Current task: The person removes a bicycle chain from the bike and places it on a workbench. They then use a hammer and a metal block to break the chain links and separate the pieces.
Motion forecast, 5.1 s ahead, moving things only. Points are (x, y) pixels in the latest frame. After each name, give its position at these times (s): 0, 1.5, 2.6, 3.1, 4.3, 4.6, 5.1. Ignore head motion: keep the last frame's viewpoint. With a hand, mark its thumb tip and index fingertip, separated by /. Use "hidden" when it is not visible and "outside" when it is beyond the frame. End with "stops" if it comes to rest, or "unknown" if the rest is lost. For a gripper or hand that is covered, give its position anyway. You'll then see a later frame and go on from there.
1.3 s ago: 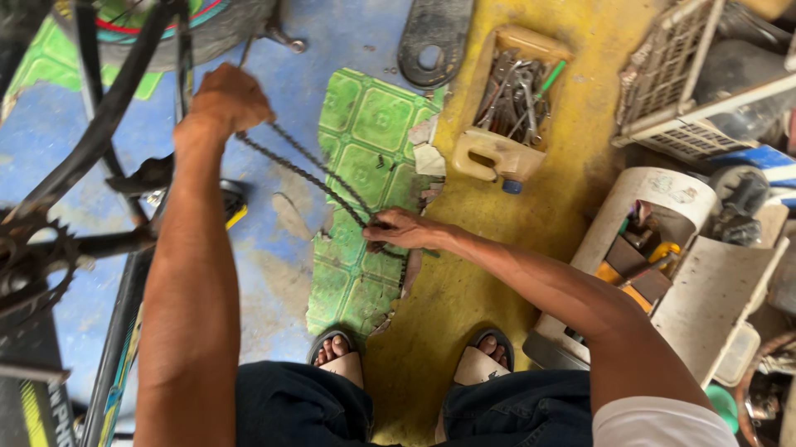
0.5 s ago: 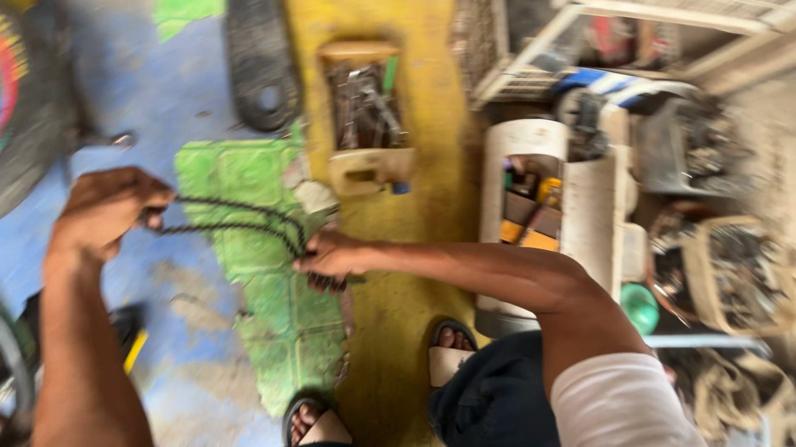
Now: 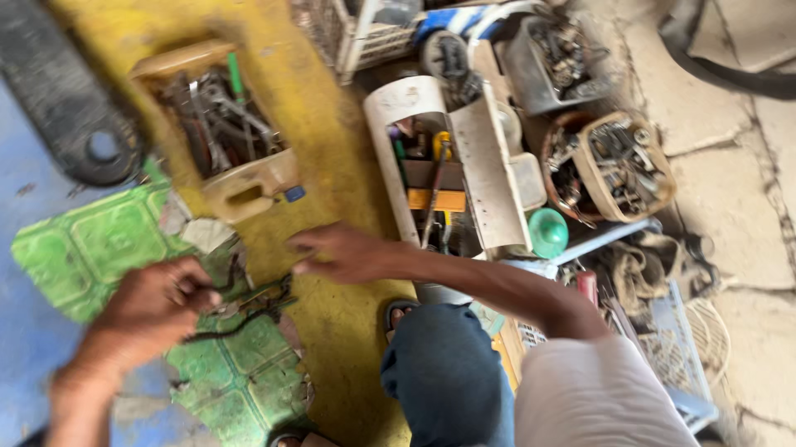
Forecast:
long bicycle chain: (236, 320) (235, 318) hidden hidden outside hidden hidden
green lid with knob: (547, 233) (570, 217) (372, 236) (250, 290) (212, 277) hidden hidden
small translucent jar: hidden (553, 220) (354, 245) (242, 302) (198, 333) hidden hidden
left hand: (221, 299)/(214, 300) (211, 318)/(210, 310) (279, 320)/(236, 273) (288, 317)/(238, 259) (322, 347)/(122, 251) unknown
right hand: (298, 272)/(289, 247) (554, 241)/(576, 195) (384, 272)/(367, 204) (285, 347)/(243, 242) (371, 193)/(357, 187) (241, 285)/(253, 241) unknown

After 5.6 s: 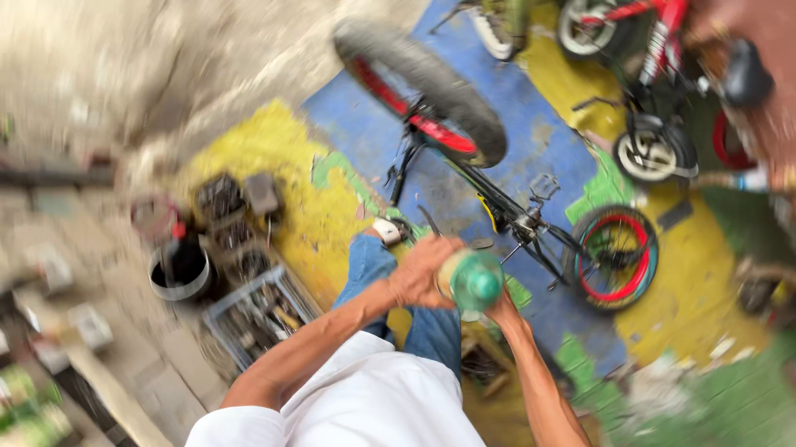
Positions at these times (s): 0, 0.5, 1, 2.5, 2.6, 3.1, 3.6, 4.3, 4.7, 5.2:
long bicycle chain: (429, 220) (317, 228) (272, 256) hidden hidden (288, 235) stops
green lid with knob: (476, 283) (370, 233) (326, 234) (299, 239) (302, 239) (301, 242) stops
small translucent jar: (456, 273) (364, 239) (328, 243) (305, 244) stops
round metal cup: hidden (265, 223) (265, 223) (265, 223) (270, 225) (275, 205) (228, 253) (210, 238) (205, 233) (221, 236)
small brush with orange-tipped handle: hidden hidden hidden (270, 236) (274, 234) (279, 218) (242, 259) (225, 245) (220, 242) (232, 241)
left hand: (455, 306)/(465, 244) (373, 262)/(334, 219) (330, 251)/(294, 232) (309, 241)/(279, 240) (312, 241)/(282, 240) (308, 242)/(278, 247) (314, 247)/(272, 253) (275, 262)/(262, 254) (272, 271)/(264, 263) (271, 274)/(262, 268)
right hand: (466, 269)/(468, 259) (401, 252)/(408, 236) (341, 228)/(340, 224) (263, 230)/(269, 227) (271, 224)/(274, 224) (277, 205)/(282, 204) (229, 250)/(234, 248) (217, 234)/(223, 234) (211, 230)/(217, 230) (221, 232)/(226, 231)

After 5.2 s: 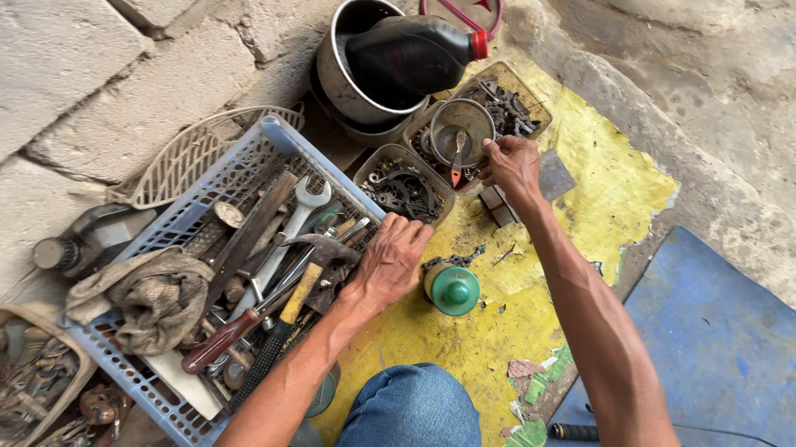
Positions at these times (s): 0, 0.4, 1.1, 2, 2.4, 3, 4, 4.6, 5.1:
round metal cup: (461, 134) (439, 141) stops
small brush with orange-tipped handle: (458, 158) (431, 163) stops
dark metal block: (532, 186) (532, 186) (534, 188) (561, 301) (560, 301) (551, 293) stops
left hand: (409, 254)/(424, 234) (414, 255)/(426, 234) (423, 253)/(428, 233) (424, 258)/(428, 236) (423, 260)/(428, 233) (424, 256)/(429, 228) (421, 257)/(424, 227) (421, 261)/(419, 243) (423, 261)/(411, 257)
right hand: (483, 134)/(479, 143) (502, 139)/(500, 145) (538, 184)/(537, 190) (571, 294)/(568, 279) (531, 295)/(574, 266) (541, 158)/(544, 146) (489, 251)/(483, 245) (488, 251)/(485, 246) (495, 181)/(495, 168)

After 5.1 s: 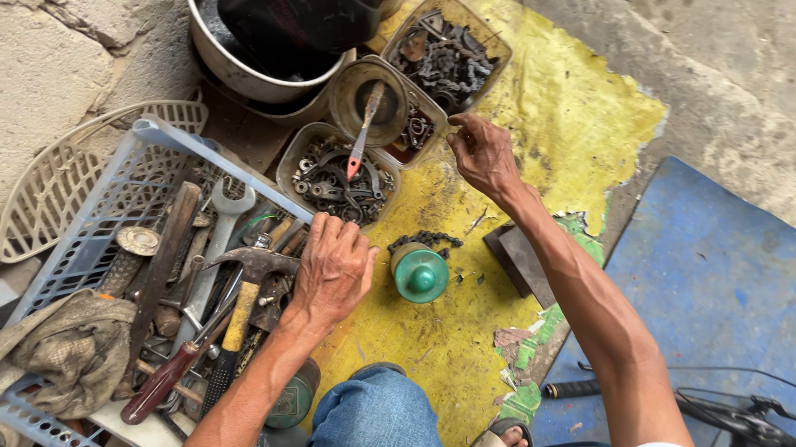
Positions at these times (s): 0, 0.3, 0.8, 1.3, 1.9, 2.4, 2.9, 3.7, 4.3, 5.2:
square plastic tub of chain scraps: (446, 56) (446, 56) (446, 57) (486, 125) (492, 138) stops
rusty flat metal piece: (413, 45) (413, 45) (413, 45) (413, 45) (413, 45) (413, 45) (444, 76) (489, 122) (468, 128) (468, 128)
right hand: (451, 138)/(450, 121) (449, 107)/(441, 100) (449, 125)/(455, 125) (508, 183)/(507, 187) (489, 151)/(498, 138) (530, 141)/(535, 139) (474, 150)/(482, 143) (503, 110)/(502, 121) (506, 175)/(537, 153) (460, 152)/(451, 153)

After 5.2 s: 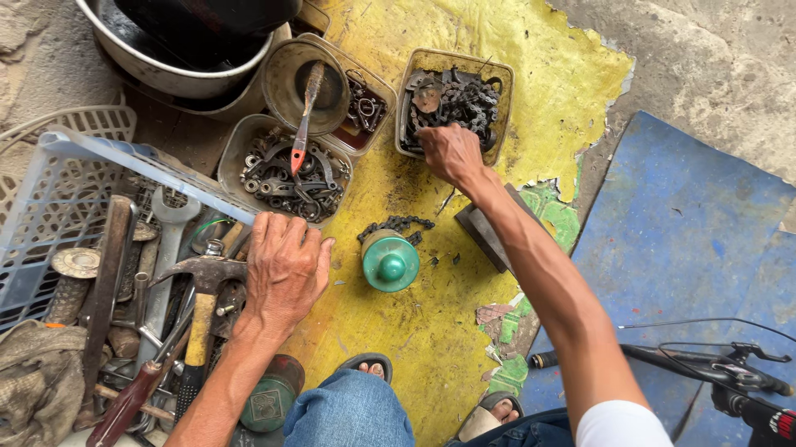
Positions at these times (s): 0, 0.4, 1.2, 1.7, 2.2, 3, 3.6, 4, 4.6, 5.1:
green lid with knob: (391, 264) (391, 264) (391, 264) (391, 264) (391, 264) (396, 266) (411, 288) (413, 289) (408, 276) (412, 260)
small translucent jar: (382, 245) (382, 245) (382, 245) (382, 245) hidden hidden hidden hidden (391, 273) (395, 257)
short piece of chain: hidden hidden hidden (479, 148) (490, 213) (454, 266) (451, 270) hidden hidden hidden
left hand: (330, 246)/(314, 246) (329, 246)/(314, 245) (329, 248)/(313, 247) (328, 247)/(312, 248) (331, 248)/(314, 241) (397, 297)/(391, 231) (408, 314)/(412, 255) (413, 311)/(403, 253) (416, 294)/(397, 230) (432, 292)/(404, 231)
right hand: (419, 126)/(411, 128) (414, 129)/(422, 139) (419, 136)/(425, 152) (460, 120)/(457, 128) (498, 192)/(490, 197) (459, 251)/(456, 252) (457, 265)/(456, 269) (437, 275)/(449, 240) (416, 310)/(393, 245) (397, 300)/(419, 227)

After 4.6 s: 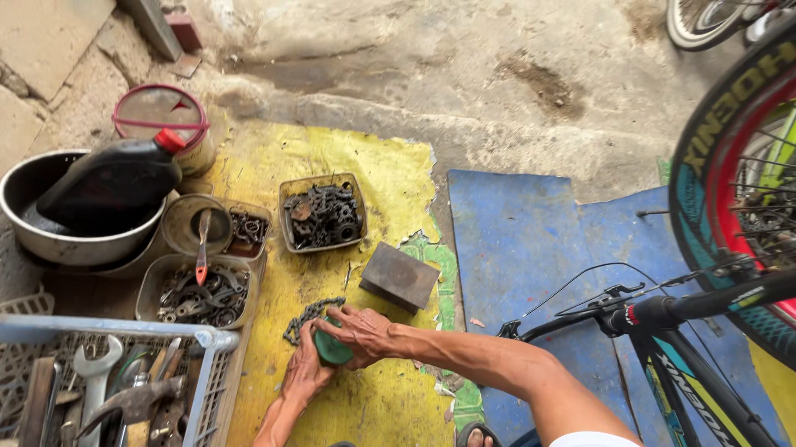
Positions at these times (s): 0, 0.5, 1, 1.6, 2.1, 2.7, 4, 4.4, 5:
green lid with knob: (332, 343) (326, 323) (340, 359) (335, 313) (336, 339) (347, 369) (327, 336) stops
small translucent jar: (322, 353) (317, 332) (337, 369) (331, 354) (292, 317) (296, 301) (315, 315) (309, 317) (307, 320)
left hand: (347, 358)/(312, 312) (356, 347)/(312, 304) (356, 383)/(325, 334) (349, 374)/(313, 333) (323, 325)/(279, 301) (324, 308)/(278, 281) (332, 320)/(287, 289) (331, 328)/(281, 292) (330, 329)/(278, 298)
right hand: (352, 371)/(309, 321) (325, 360)/(326, 298) (363, 385)/(323, 333) (341, 346)/(319, 284) (350, 367)/(322, 308) (357, 395)/(321, 341) (304, 310)/(302, 305) (352, 348)/(353, 342) (330, 350)/(322, 321)

